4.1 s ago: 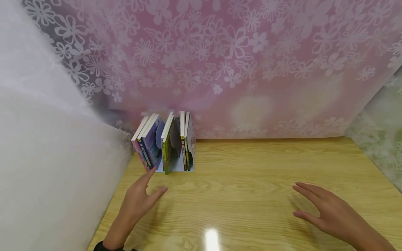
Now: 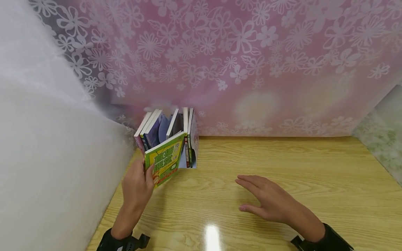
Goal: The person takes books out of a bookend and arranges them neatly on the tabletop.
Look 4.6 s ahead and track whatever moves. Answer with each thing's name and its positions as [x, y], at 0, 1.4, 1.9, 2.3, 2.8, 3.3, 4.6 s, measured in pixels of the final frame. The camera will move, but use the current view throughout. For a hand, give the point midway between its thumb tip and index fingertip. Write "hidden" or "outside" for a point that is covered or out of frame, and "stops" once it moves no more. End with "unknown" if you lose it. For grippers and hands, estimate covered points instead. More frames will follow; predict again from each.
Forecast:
green and yellow book: [165, 160] [201, 186] [204, 187] [204, 183] [212, 163] [220, 153] [214, 155]
left hand: [154, 164] [186, 182] [190, 184] [190, 178] [185, 165] [176, 158] [170, 144]
right hand: [240, 193] [221, 184] [221, 184] [224, 182] [232, 164] [236, 153] [228, 152]

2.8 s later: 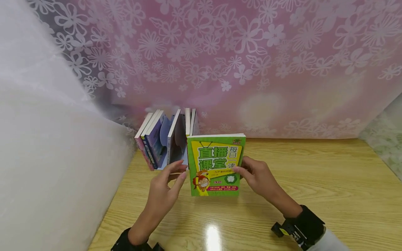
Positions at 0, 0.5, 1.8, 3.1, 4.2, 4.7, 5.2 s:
green and yellow book: [215, 166] [223, 154] [216, 155] [217, 159] [220, 156] stops
blue book with red deer cover: [174, 139] [174, 139] [174, 139] [173, 139] [168, 144] [163, 155] [164, 169]
left hand: [187, 168] [178, 161] [171, 145] [173, 147] [166, 155] [159, 164] [156, 178]
right hand: [235, 167] [240, 155] [231, 154] [233, 163] [230, 168] [233, 171] [234, 171]

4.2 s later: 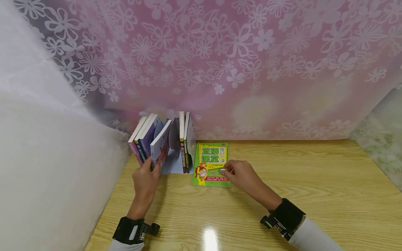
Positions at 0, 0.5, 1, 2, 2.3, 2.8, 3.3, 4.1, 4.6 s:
blue book with red deer cover: [161, 147] [156, 158] [158, 173] [184, 188] [190, 193] [198, 195] [210, 187] [239, 165] [252, 161]
left hand: [160, 159] [153, 167] [150, 182] [172, 192] [178, 194] [185, 192] [192, 183] [183, 159] [184, 152]
right hand: [224, 171] [227, 173] [228, 173] [216, 182] [213, 187] [218, 186] [232, 183] [259, 160] [269, 153]

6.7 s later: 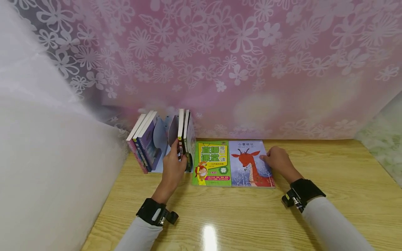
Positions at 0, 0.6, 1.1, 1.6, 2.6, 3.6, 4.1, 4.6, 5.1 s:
red Wimpy Kid book: [182, 139] [181, 139] [179, 140] [177, 144] [169, 157] [166, 170] [178, 175] [191, 182] [200, 188]
left hand: [186, 146] [184, 147] [182, 148] [178, 151] [164, 167] [158, 178] [171, 181] [182, 186] [190, 194]
right hand: [267, 160] [265, 162] [264, 157] [267, 158] [254, 163] [240, 169] [233, 173] [228, 177] [223, 183]

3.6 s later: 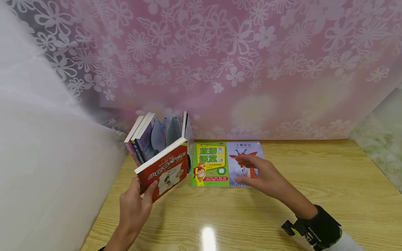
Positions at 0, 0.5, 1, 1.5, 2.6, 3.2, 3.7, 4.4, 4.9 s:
red Wimpy Kid book: [165, 171] [177, 175] [189, 182] [198, 188] [203, 194] [212, 188] [223, 176] [250, 165] [270, 159]
left hand: [157, 179] [169, 182] [180, 187] [188, 195] [193, 193] [194, 185] [192, 176] [185, 159] [185, 153]
right hand: [237, 169] [230, 173] [226, 177] [221, 183] [220, 191] [228, 184] [240, 172] [266, 159] [287, 152]

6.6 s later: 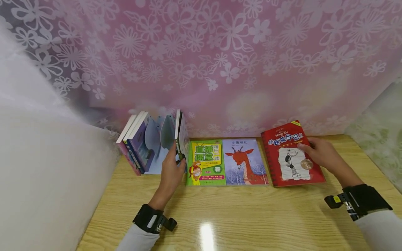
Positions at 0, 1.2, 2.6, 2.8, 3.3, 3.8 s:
red Wimpy Kid book: [291, 155] [285, 159] stops
dark brown book: [179, 139] [179, 140] [178, 141] [177, 141] [176, 142] [174, 147]
left hand: [185, 148] [186, 149] [183, 151] [182, 151] [179, 155] [175, 160]
right hand: [303, 143] [297, 153] [299, 155] [300, 151] [294, 148] [286, 149]

